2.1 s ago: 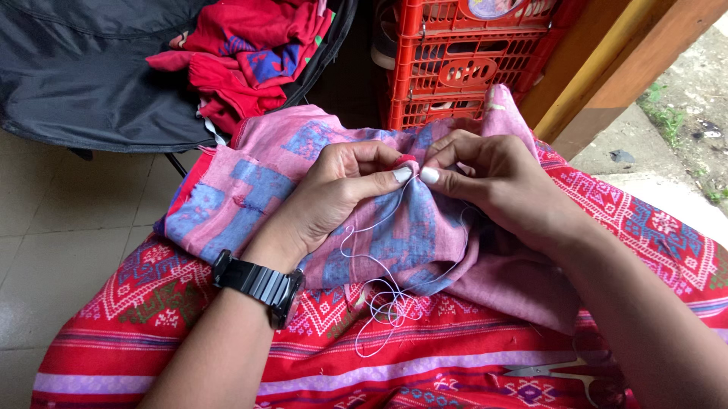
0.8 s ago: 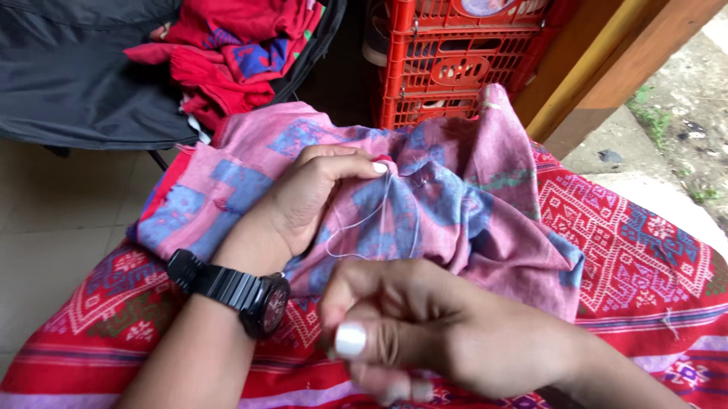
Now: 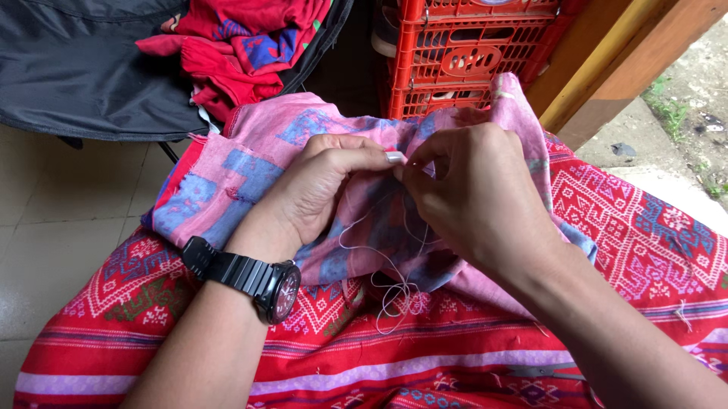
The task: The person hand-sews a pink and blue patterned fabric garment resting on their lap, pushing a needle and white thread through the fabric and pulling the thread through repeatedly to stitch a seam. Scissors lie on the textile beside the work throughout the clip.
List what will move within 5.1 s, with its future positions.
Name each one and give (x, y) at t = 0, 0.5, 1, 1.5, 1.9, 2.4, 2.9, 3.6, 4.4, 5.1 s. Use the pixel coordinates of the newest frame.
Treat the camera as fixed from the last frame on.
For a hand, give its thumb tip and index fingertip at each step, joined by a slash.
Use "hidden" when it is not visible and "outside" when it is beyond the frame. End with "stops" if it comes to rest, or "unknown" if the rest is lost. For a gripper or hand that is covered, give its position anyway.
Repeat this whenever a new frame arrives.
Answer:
pink and blue patterned garment: (375, 216) (366, 220) (382, 205) (370, 216) (362, 197) (366, 198) (373, 204) (365, 200) (367, 224) (360, 209)
needle with white thread: (396, 273) (384, 255) (382, 217) (397, 257) (379, 237) (395, 297) (408, 292) stops
left hand: (386, 160)/(397, 164) (383, 156)/(399, 154) (387, 160)/(403, 157) (389, 166)/(407, 161) (382, 159)/(399, 156) (382, 162)/(398, 158) (373, 148)/(382, 149) (376, 159)/(396, 151) (387, 191)/(410, 151) (382, 181)/(405, 154)
right hand: (407, 169)/(405, 168) (386, 213)/(393, 210) (379, 336)/(369, 349) (399, 199)/(395, 196) (394, 226)/(400, 231) (368, 274)/(365, 277) (445, 249)/(427, 259) (383, 224)/(404, 245) (386, 191)/(411, 198) (370, 255)/(369, 266)

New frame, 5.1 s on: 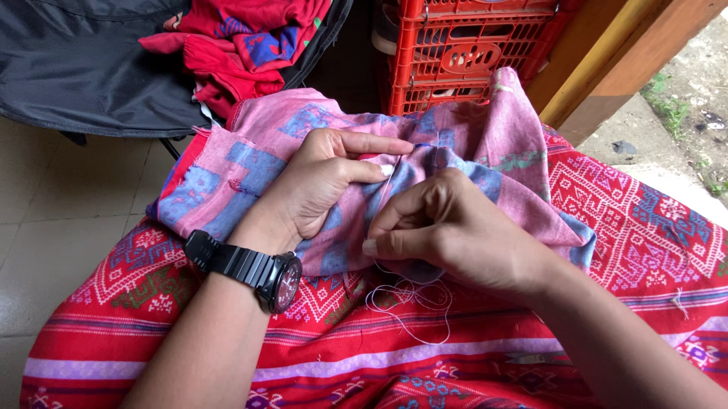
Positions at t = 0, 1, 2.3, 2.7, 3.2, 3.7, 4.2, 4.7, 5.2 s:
pink and blue patterned garment: (362, 204) (382, 214) (390, 210) stops
left hand: (384, 176)/(407, 150) (399, 169)/(414, 137) (390, 165)/(397, 165) (396, 168)/(400, 166) (393, 162)/(396, 164) (401, 166)/(414, 158) (407, 172)/(415, 166) (395, 167)/(399, 167) (396, 167)/(396, 169)
right hand: (372, 249)/(371, 259) (434, 169)/(428, 169) (443, 167)/(437, 164) (444, 173)/(439, 168) (434, 164)/(429, 163) (435, 163)/(428, 156) (432, 169)/(426, 164) (428, 174)/(424, 172) (429, 175)/(425, 175)

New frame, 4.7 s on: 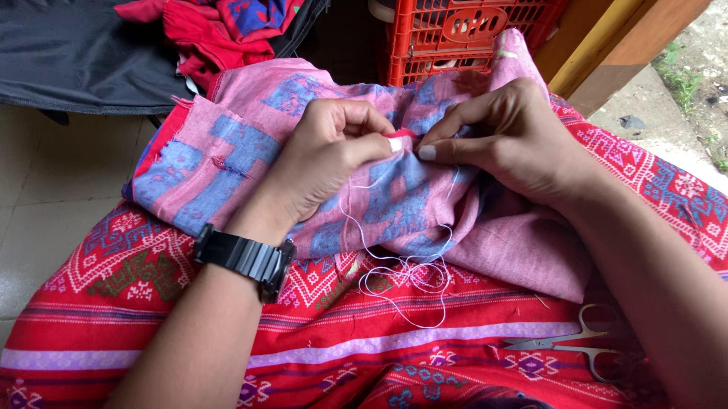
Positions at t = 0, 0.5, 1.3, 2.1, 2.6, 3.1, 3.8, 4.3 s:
pink and blue patterned garment: (387, 195) (387, 198) (387, 197) (390, 196) (382, 193) (382, 186) (362, 182) (357, 200)
needle with white thread: (405, 264) (408, 266) (406, 264) (406, 265) (408, 265) (384, 221) (384, 245) (390, 246)
left hand: (394, 146)/(398, 146) (395, 145)/(395, 148) (397, 138)/(395, 141) (404, 140)/(418, 134) (388, 133)/(404, 123) (372, 122)/(381, 123) stops
right hand: (430, 153)/(425, 151) (431, 154)/(427, 155) (425, 148)/(422, 146) (429, 142)/(429, 141) (415, 132)/(417, 118) (347, 404)/(340, 398) (373, 218)/(375, 223) (365, 188)/(414, 171)

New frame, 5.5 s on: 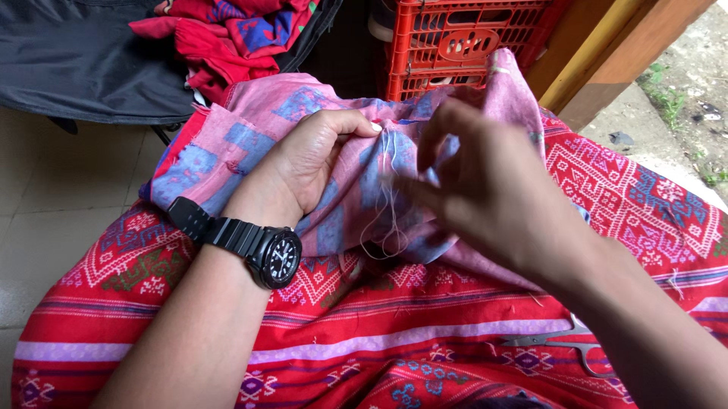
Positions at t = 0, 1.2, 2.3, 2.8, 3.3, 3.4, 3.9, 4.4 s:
needle with white thread: (387, 210) (388, 214) (415, 202) (412, 211) (403, 195) (399, 190) (407, 216) (406, 218)
right hand: (384, 188)/(423, 174) (385, 176)/(398, 177) (435, 275)/(463, 264) (417, 151)/(424, 138) (399, 263)/(421, 261) (400, 285)/(447, 278) (392, 139)/(400, 129) (389, 162)/(391, 166)

